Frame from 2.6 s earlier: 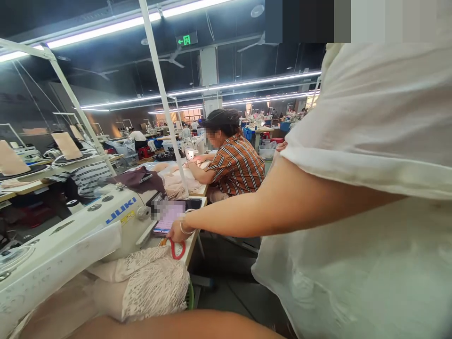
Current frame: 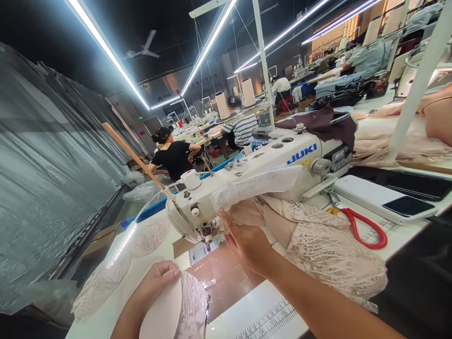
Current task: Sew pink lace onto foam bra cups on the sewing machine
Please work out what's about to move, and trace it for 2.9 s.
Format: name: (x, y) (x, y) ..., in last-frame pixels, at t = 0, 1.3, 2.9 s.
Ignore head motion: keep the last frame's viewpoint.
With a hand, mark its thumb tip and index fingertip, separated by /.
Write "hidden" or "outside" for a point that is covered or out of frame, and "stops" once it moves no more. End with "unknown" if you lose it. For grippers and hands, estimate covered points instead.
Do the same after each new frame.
right hand: (230, 233)/(225, 210) (230, 234)/(223, 211) (235, 236)/(237, 241)

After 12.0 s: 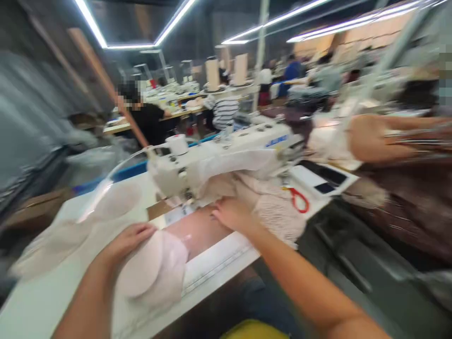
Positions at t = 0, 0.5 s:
right hand: (215, 214)/(216, 212) (226, 214)/(220, 215)

